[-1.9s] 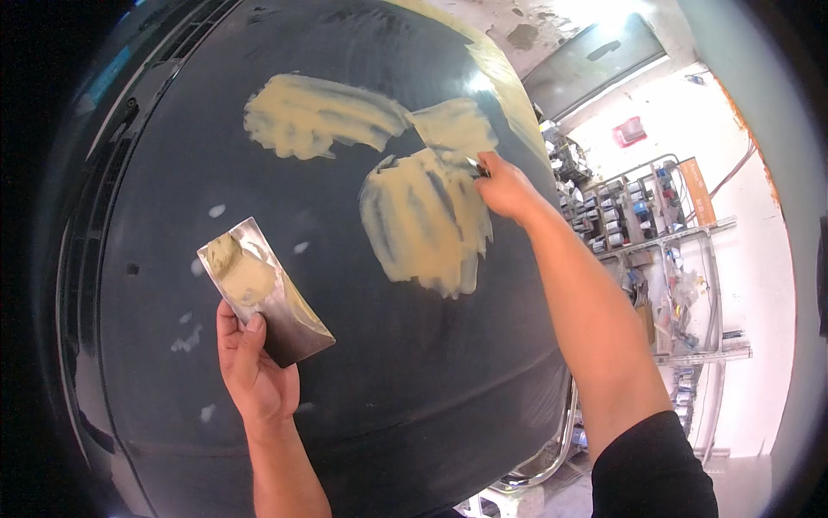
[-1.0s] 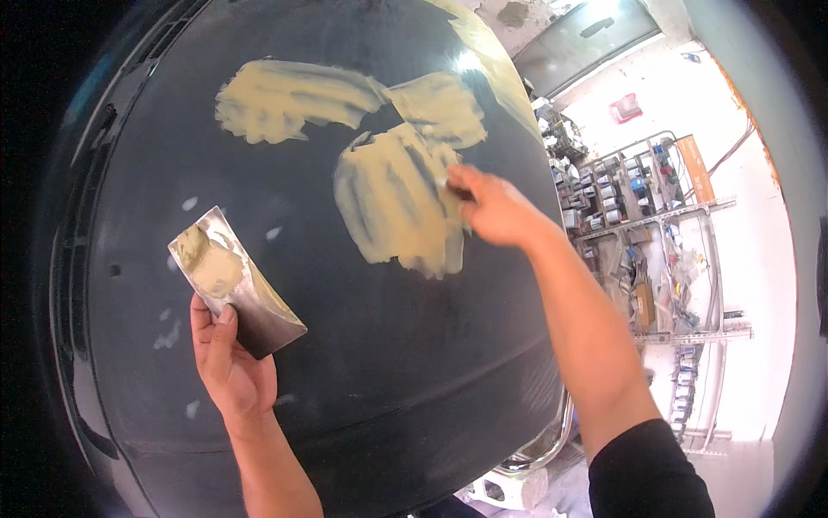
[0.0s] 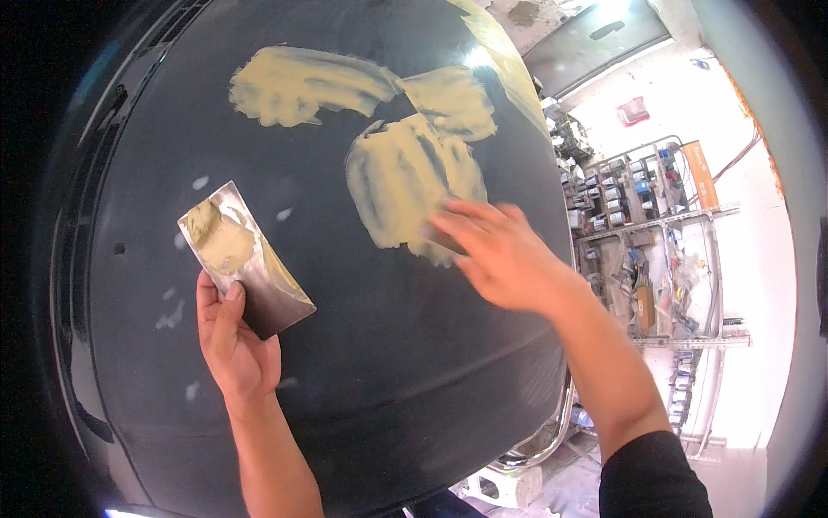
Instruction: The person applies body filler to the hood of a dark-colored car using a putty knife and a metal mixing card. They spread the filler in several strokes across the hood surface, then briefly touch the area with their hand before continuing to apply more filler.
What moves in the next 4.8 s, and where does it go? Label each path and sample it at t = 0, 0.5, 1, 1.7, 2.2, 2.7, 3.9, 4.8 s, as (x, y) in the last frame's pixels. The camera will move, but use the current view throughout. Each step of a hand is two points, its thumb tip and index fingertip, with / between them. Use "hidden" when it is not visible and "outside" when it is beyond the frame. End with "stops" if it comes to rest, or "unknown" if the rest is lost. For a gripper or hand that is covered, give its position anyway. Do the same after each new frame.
flat metal putty spreader: (448, 236) (500, 263) (392, 258) (476, 145) (448, 170) (436, 140) (456, 100) (437, 133)
right hand: (466, 256)/(438, 221) (500, 287)/(466, 267) (403, 305)/(370, 263) (487, 160)/(467, 127) (468, 187)/(438, 157) (450, 153)/(427, 127) (460, 113)/(448, 86) (445, 145)/(429, 113)

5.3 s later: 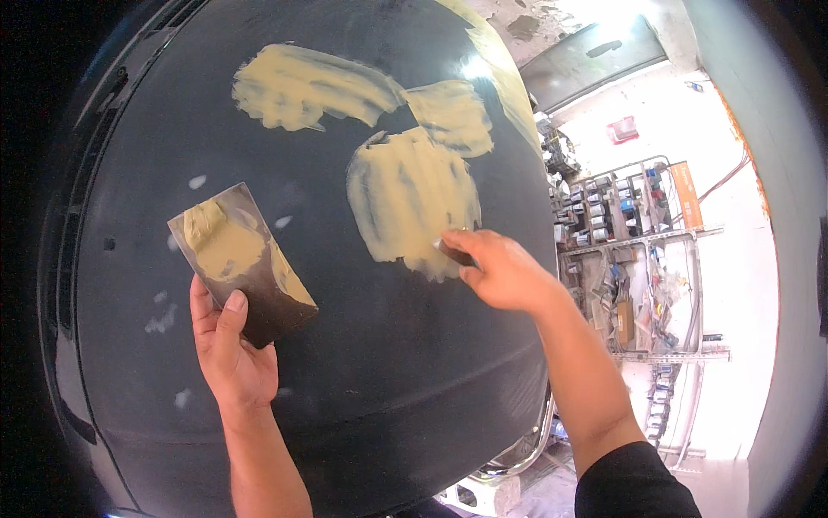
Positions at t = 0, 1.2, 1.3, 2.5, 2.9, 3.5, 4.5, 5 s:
metal mixing card with filler: (243, 264) (241, 259) (241, 261) (237, 262) (234, 259) (252, 259) (227, 258) (229, 260)
flat metal putty spreader: (457, 253) (424, 289) (424, 292) (413, 322) (407, 277) (387, 251) (394, 260) (456, 253)
left hand: (233, 295)/(215, 255) (232, 290)/(216, 250) (232, 290)/(216, 251) (231, 289)/(215, 248) (226, 290)/(210, 248) (253, 295)/(229, 243) (231, 296)/(207, 245) (231, 294)/(208, 244)
right hand: (469, 269)/(450, 237) (421, 302)/(392, 270) (422, 310)/(393, 278) (416, 347)/(396, 308) (409, 308)/(362, 304) (399, 289)/(369, 244) (403, 294)/(355, 297) (460, 279)/(415, 278)

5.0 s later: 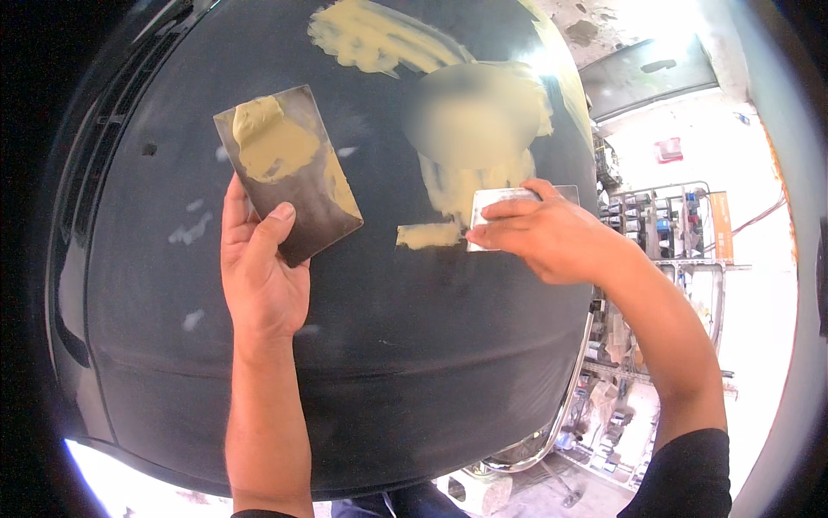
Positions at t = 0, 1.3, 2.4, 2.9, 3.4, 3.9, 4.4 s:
flat metal putty spreader: (520, 218) (491, 268) (462, 237) (498, 238) (499, 242) (486, 218) (486, 244)
right hand: (519, 245)/(475, 235) (481, 301)/(445, 268) (464, 259)/(468, 210) (493, 254)/(501, 206) (497, 262)/(502, 217) (485, 248)/(485, 204) (489, 264)/(491, 221)

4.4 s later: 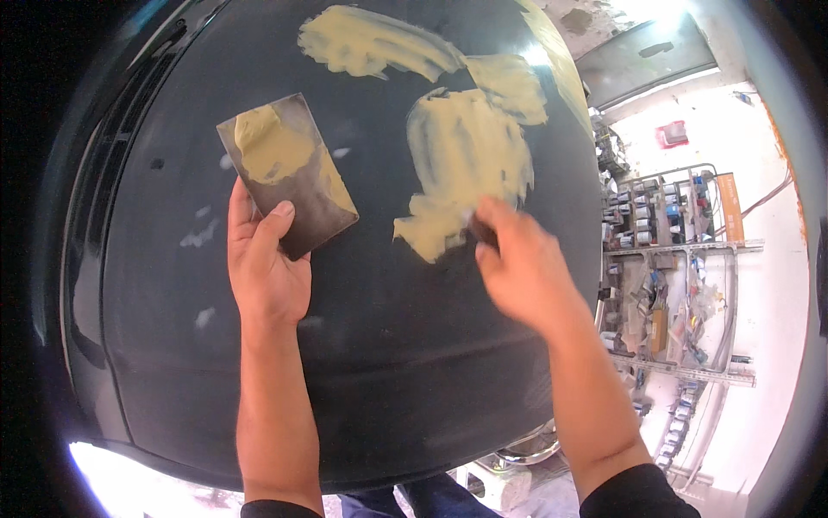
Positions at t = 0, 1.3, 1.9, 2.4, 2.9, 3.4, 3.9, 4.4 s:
metal mixing card with filler: (287, 175) (272, 475) outside outside outside outside (105, 439) (74, 251)
flat metal putty spreader: (481, 229) (532, 445) outside outside outside outside (469, 457) (454, 380)
left hand: (281, 205)/(263, 161) (302, 512)/(233, 463) outside outside outside outside (111, 465)/(85, 431) (69, 281)/(60, 258)
right hand: (486, 249)/(485, 207) (562, 457)/(575, 374) outside/(503, 458) outside outside outside (480, 498)/(475, 385) (468, 418)/(467, 298)

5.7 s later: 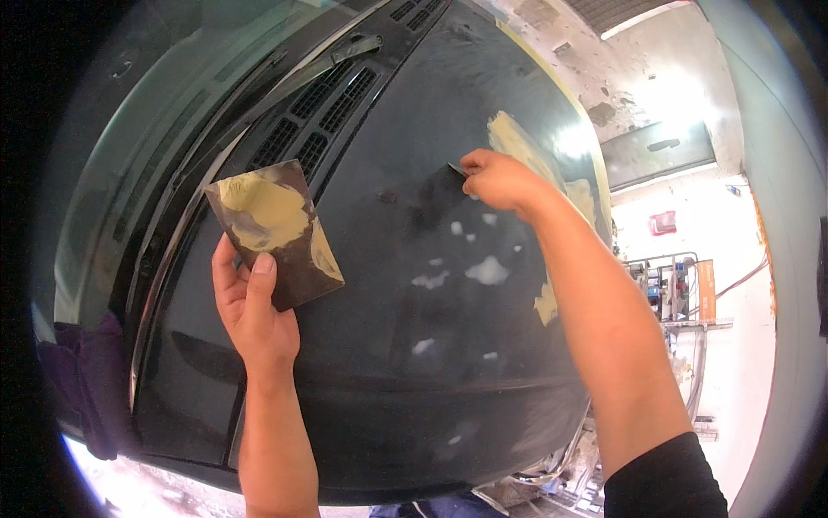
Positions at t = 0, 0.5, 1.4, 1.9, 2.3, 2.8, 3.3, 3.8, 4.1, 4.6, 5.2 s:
flat metal putty spreader: (461, 172) (432, 218) (406, 359) (448, 330) (432, 342) (429, 327) (444, 318) (442, 373) (451, 341) (448, 401) (428, 405)
right hand: (470, 190)/(466, 167) (449, 238)/(441, 222) (405, 390)/(400, 349) (449, 372)/(427, 338) (425, 381)/(396, 358) (426, 365)/(393, 335) (453, 356)/(429, 323) (436, 407)/(414, 369) (446, 383)/(429, 341) (433, 418)/(416, 379) (411, 429)/(396, 387)

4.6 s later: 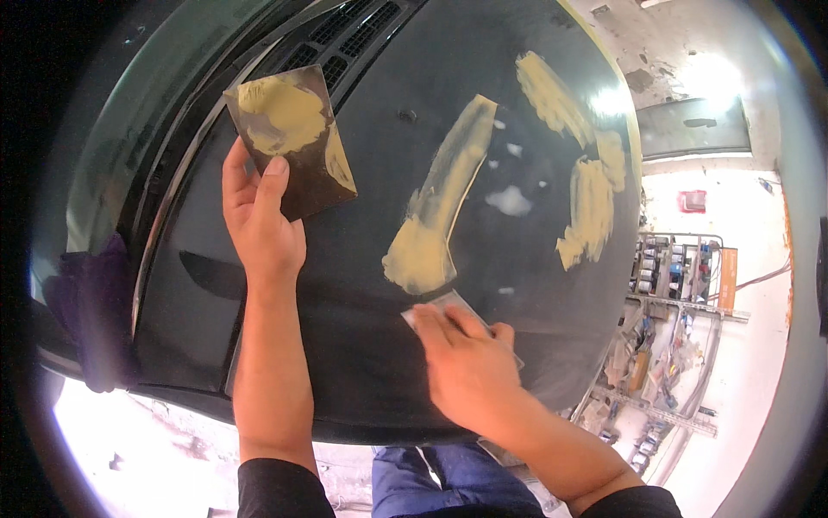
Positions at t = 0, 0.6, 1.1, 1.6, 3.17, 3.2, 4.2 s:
flat metal putty spreader: (459, 332) (438, 334) (447, 291) (477, 200) (457, 198) (464, 203) (455, 174)
right hand: (441, 349)/(427, 303) (417, 360)/(406, 311) (439, 328)/(431, 278) (487, 231)/(464, 192) (469, 230)/(429, 207) (470, 233)/(431, 211) (476, 198)/(453, 162)

